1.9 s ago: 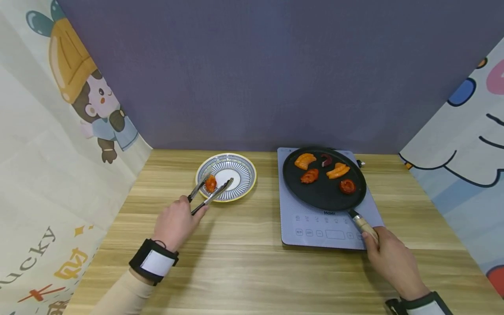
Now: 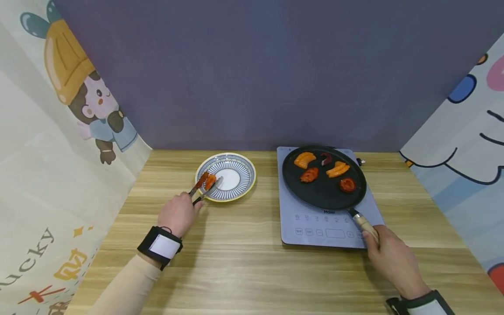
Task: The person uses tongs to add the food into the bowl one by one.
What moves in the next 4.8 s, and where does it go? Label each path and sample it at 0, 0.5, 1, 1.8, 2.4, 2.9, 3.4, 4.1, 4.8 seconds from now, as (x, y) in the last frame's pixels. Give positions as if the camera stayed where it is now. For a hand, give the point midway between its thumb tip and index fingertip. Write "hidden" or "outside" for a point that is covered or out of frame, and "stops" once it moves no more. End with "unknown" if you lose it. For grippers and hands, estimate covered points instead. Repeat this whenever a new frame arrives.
metal tongs with black grips: (199, 192) (200, 194) (202, 193) (204, 192) (205, 193) (206, 193) (207, 193) (212, 191) (221, 191)
orange-red chicken wing: (210, 182) (213, 182) (215, 181) (219, 181) (218, 180) (219, 179) (221, 178) (226, 176) (237, 174)
left hand: (196, 207) (197, 209) (198, 207) (202, 206) (202, 207) (203, 208) (203, 207) (209, 205) (218, 204)

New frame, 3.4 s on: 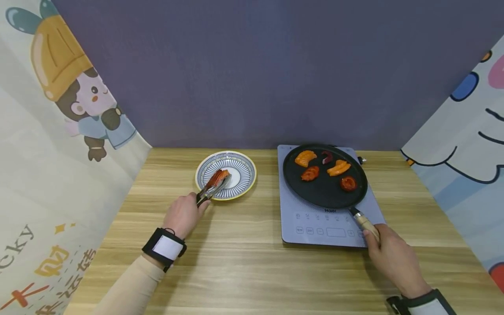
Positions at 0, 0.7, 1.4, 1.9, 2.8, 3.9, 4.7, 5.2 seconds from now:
metal tongs with black grips: (207, 192) (211, 190) (221, 191) (230, 193) (243, 194) (259, 197) (277, 200) (288, 200)
orange-red chicken wing: (221, 177) (226, 175) (237, 173) (247, 173) (261, 175) (282, 178) (300, 185) (310, 187)
left hand: (203, 206) (208, 204) (218, 204) (227, 206) (239, 208) (257, 209) (274, 213) (285, 212)

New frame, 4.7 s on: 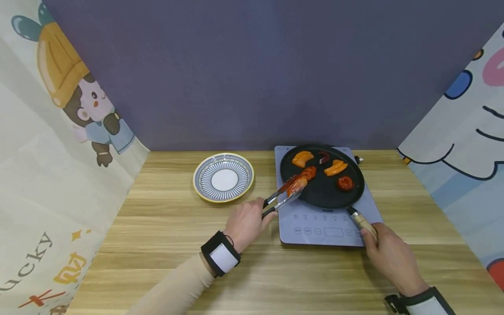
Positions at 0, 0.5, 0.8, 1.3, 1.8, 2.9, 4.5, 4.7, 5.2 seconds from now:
metal tongs with black grips: (274, 201) (285, 201) (292, 200) (299, 198) (300, 198) (302, 198) (300, 199) (298, 199) (288, 200)
orange-red chicken wing: (297, 186) (307, 187) (314, 188) stops
left hand: (271, 214) (282, 212) (288, 213) (295, 211) (296, 210) (298, 210) (294, 212) (292, 212) (284, 214)

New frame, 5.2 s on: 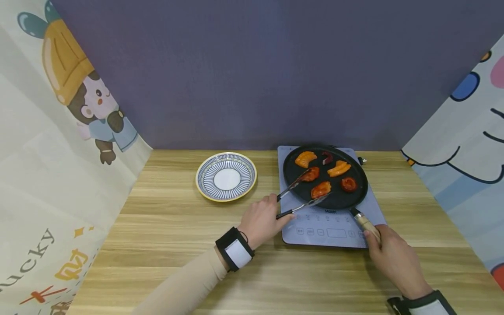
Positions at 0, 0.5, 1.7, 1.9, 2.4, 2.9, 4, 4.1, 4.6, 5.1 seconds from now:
metal tongs with black grips: (291, 200) (282, 202) (256, 205) (253, 206) (245, 207) (238, 208) (224, 206) (223, 205) (215, 202) (206, 199)
left hand: (287, 214) (278, 215) (254, 217) (250, 217) (242, 220) (235, 220) (221, 220) (220, 220) (212, 217) (205, 213)

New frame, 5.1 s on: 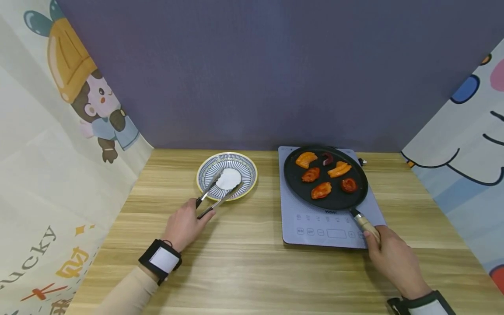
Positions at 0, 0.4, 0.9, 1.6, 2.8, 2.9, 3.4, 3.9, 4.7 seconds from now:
metal tongs with black grips: (207, 199) (201, 196) (196, 196) stops
left hand: (206, 212) (199, 210) (194, 209) (192, 210) stops

